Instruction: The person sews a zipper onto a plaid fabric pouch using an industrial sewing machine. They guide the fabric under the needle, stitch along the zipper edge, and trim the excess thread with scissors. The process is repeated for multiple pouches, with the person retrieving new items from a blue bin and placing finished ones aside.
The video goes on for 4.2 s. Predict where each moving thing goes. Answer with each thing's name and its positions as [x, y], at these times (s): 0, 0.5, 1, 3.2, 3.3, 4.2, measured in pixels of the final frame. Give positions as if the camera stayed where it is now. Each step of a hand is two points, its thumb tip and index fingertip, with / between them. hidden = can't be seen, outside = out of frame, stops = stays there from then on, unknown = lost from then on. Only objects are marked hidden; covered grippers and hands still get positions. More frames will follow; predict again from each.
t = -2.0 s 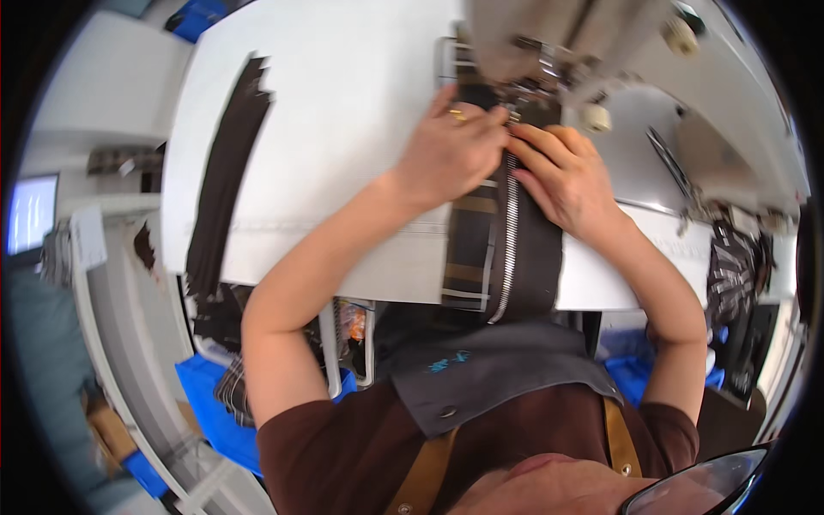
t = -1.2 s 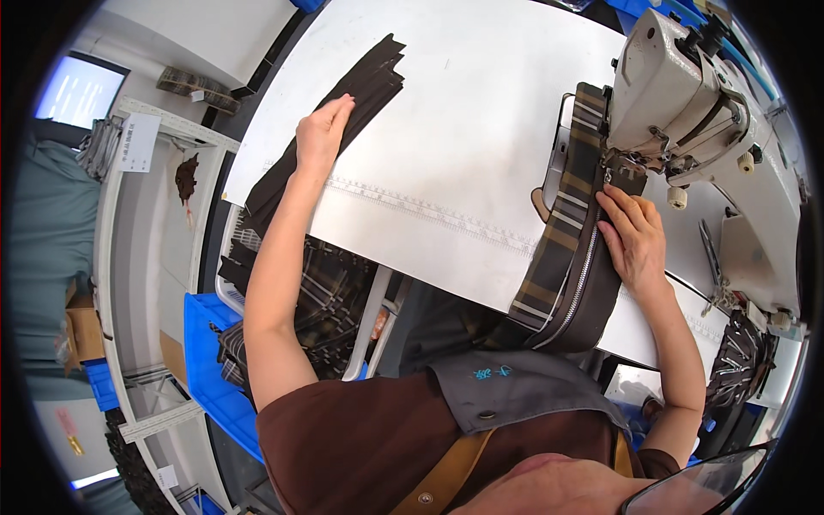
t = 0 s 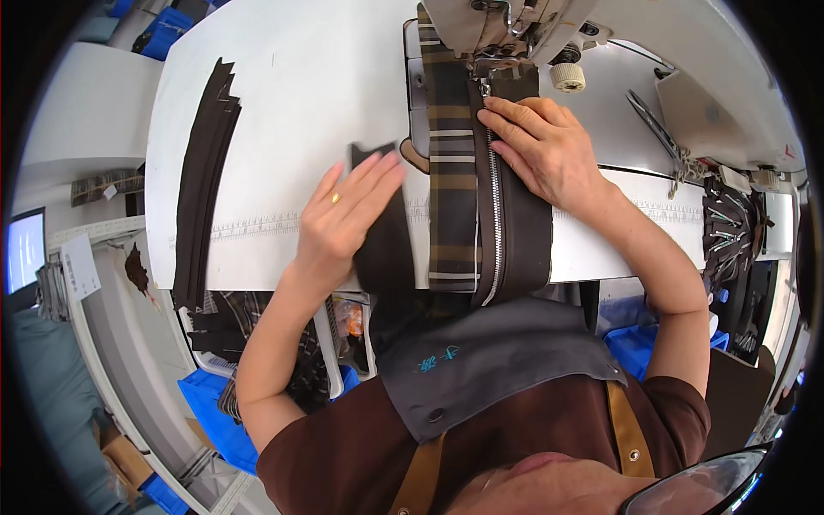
plaid pouch panel with metal zipper: [479, 180] [498, 194] [494, 198] [489, 196] [488, 194] [495, 195]
dark brown lining strip: [384, 251] [438, 203] [435, 198] [431, 205] [430, 202] [435, 207]
left hand: [373, 204]/[395, 169] [445, 132]/[471, 108] [444, 128]/[469, 105] [448, 146]/[475, 103] [457, 149]/[474, 103] [443, 139]/[484, 105]

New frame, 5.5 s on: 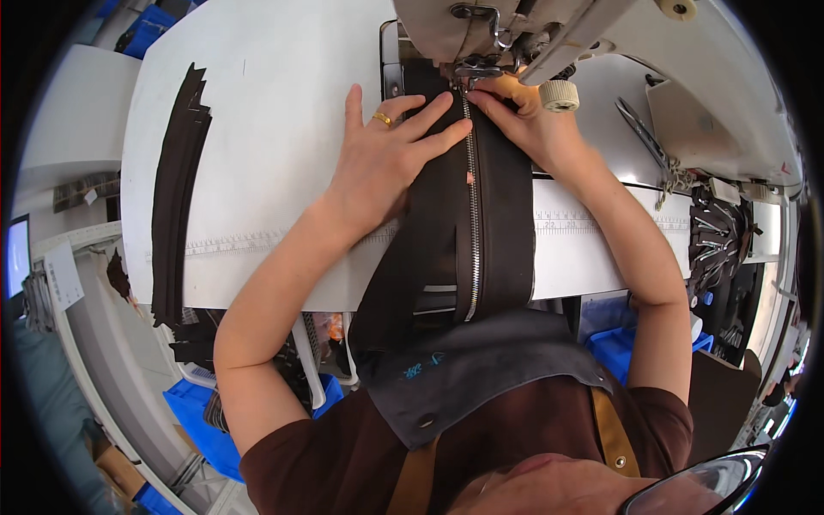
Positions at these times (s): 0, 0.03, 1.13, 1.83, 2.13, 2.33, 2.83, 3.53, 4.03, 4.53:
dark brown lining strip: [422, 221] [423, 222] [420, 211] [435, 216] [435, 216] [434, 216] [436, 238] [435, 213] [437, 195] [436, 204]
left hand: [435, 167]/[463, 124] [433, 167]/[462, 126] [429, 141]/[460, 109] [428, 305]/[442, 277] [428, 303]/[439, 276] [424, 305]/[434, 282] [425, 259]/[443, 239] [431, 274]/[449, 252] [411, 235]/[445, 222] [437, 143]/[446, 115]
right hand: [471, 101]/[472, 85] [471, 101]/[473, 85] [505, 118]/[476, 91] [531, 300]/[491, 273] [492, 277]/[475, 244] [490, 280]/[470, 245] [484, 312]/[465, 284] [486, 315]/[467, 284] [490, 302]/[465, 280] [486, 310]/[466, 285]

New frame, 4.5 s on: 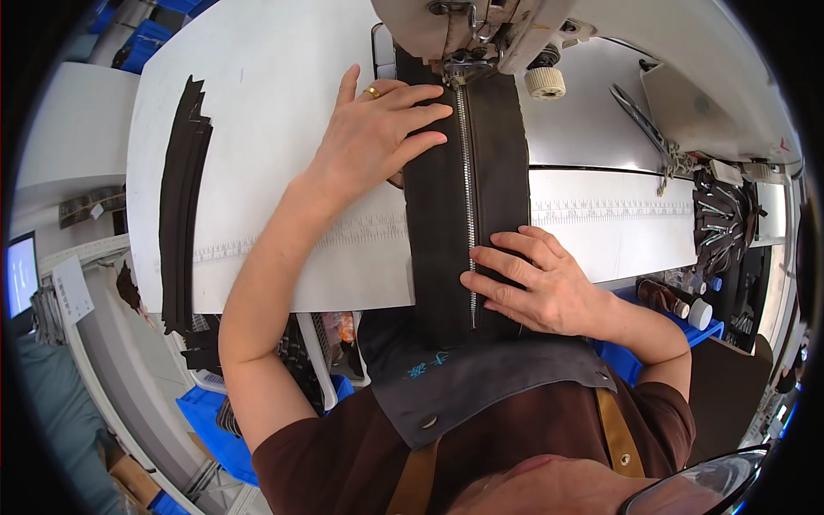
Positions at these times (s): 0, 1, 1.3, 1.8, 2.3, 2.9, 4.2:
plaid pouch panel with metal zipper: [476, 200] [478, 201] [478, 183] [478, 159] [471, 187] [465, 185] [455, 181]
dark brown lining strip: [436, 200] [438, 202] [438, 187] [437, 160] [432, 131] [421, 84] [414, 69]
left hand: [435, 139]/[442, 111] [433, 146]/[443, 107] [443, 155]/[450, 109] [453, 156]/[449, 110] [448, 146]/[452, 109] [441, 141]/[453, 117] [427, 91]/[431, 89]
right hand: [492, 303]/[470, 279] [498, 294]/[472, 268] [496, 273]/[473, 240] [499, 257]/[469, 231] [499, 204]/[467, 182] [493, 145]/[461, 124] [464, 118]/[457, 103]

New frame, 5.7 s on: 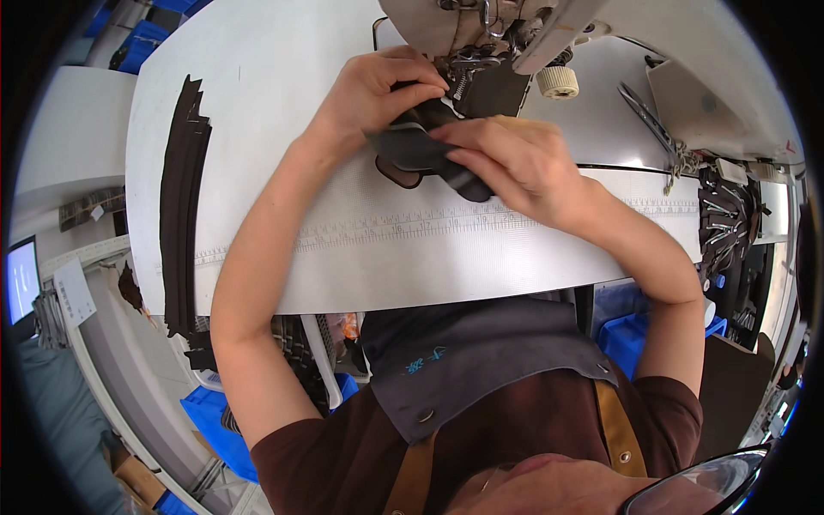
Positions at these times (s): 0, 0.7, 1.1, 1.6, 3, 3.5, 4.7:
plaid pouch panel with metal zipper: [438, 142] [451, 144] [448, 142] [462, 167] [460, 155] [460, 147] [383, 170]
dark brown lining strip: [418, 77] [423, 74] [425, 68] [422, 70] [417, 61] [415, 56] [320, 164]
left hand: [436, 89]/[439, 87] [443, 91]/[444, 88] [444, 87]/[444, 87] [437, 113]/[445, 105] [421, 99]/[442, 91] [421, 95]/[443, 86] [410, 240]/[419, 223]
right hand: [457, 160]/[452, 138] [475, 186]/[469, 172] [471, 183]/[474, 170] [498, 123]/[465, 98] [499, 111]/[461, 89] [499, 103]/[463, 84] [646, 109]/[645, 94]

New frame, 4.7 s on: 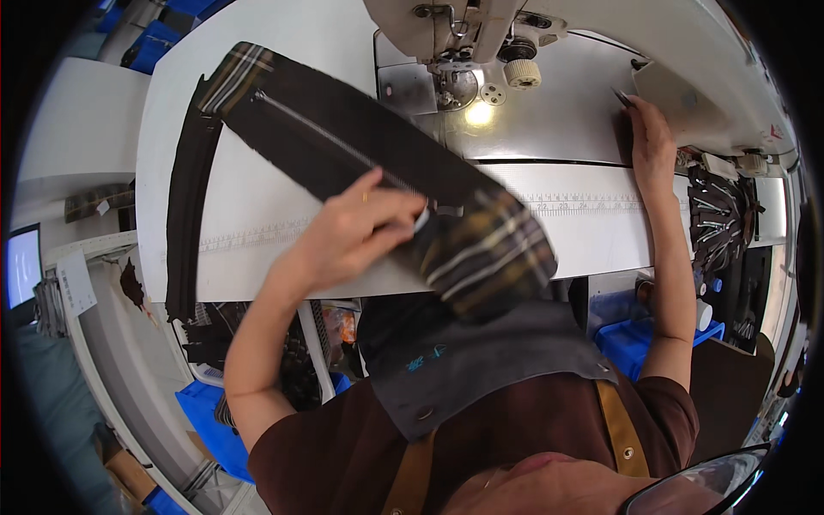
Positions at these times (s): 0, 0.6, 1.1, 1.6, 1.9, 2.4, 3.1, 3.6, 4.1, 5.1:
plaid pouch panel with metal zipper: [380, 167] [367, 215] [368, 211] [362, 206] [364, 198] [248, 447] hidden hidden hidden hidden
dark brown lining strip: [322, 161] [317, 214] [334, 230] [337, 218] [340, 221] [244, 463] hidden hidden hidden hidden
metal thread snips: [631, 109] [455, 210] [521, 133] [659, 187] stops
plaid panel with open slit: hidden hidden hidden hidden hidden hidden [271, 320] [245, 369] [391, 202] [397, 170]
left hand: [402, 231]/[411, 215] [398, 293]/[402, 283] [345, 324]/[351, 311] [253, 117]/[249, 115] [320, 138]/[323, 131] [197, 449]/[189, 443] [277, 317]/[272, 317] [191, 339]/[184, 343] [230, 34]/[215, 34] [375, 90]/[363, 76]
right hand: [632, 110]/[631, 96] [477, 219]/[469, 206] [519, 152]/[516, 119] [473, 278]/[421, 254] [464, 282]/[410, 265] [627, 129]/[621, 103] [628, 136]/[625, 117] [522, 231]/[507, 144] [446, 197]/[437, 173] [456, 127]/[444, 117]

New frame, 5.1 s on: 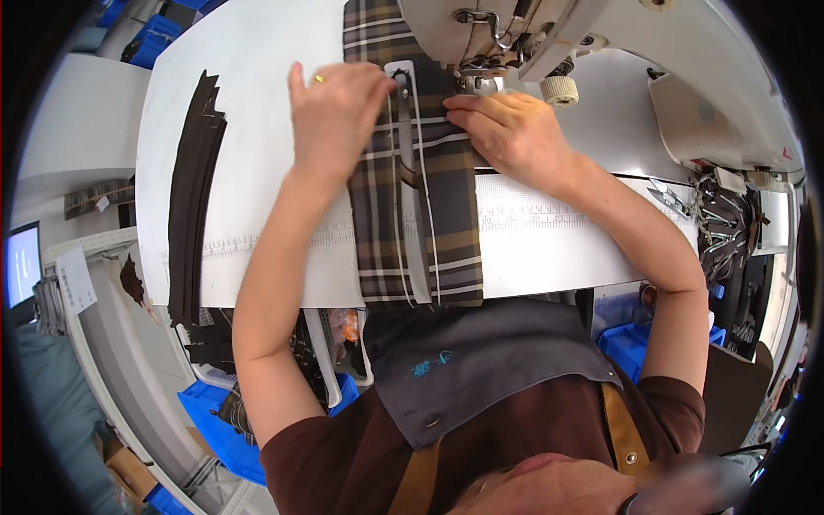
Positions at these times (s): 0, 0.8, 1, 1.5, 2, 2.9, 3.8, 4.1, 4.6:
plaid panel with open slit: [412, 174] [455, 176] [459, 177] [463, 182] [471, 180] [471, 179] [490, 196] [484, 177] [484, 177]
left hand: [390, 90]/[377, 74] [440, 133]/[440, 110] [440, 136]/[440, 114] [449, 142]/[452, 115] [446, 144]/[452, 113] [458, 152]/[452, 114] [470, 193]/[473, 117] [455, 282]/[505, 263] [451, 293]/[498, 260]
right hand: [473, 132]/[461, 121] [517, 102]/[522, 91] [475, 112]/[483, 104] [512, 97]/[510, 86] [520, 125]/[512, 101] [561, 84]/[567, 81] [523, 122]/[521, 105] [685, 230]/[689, 216] [718, 227]/[722, 216]

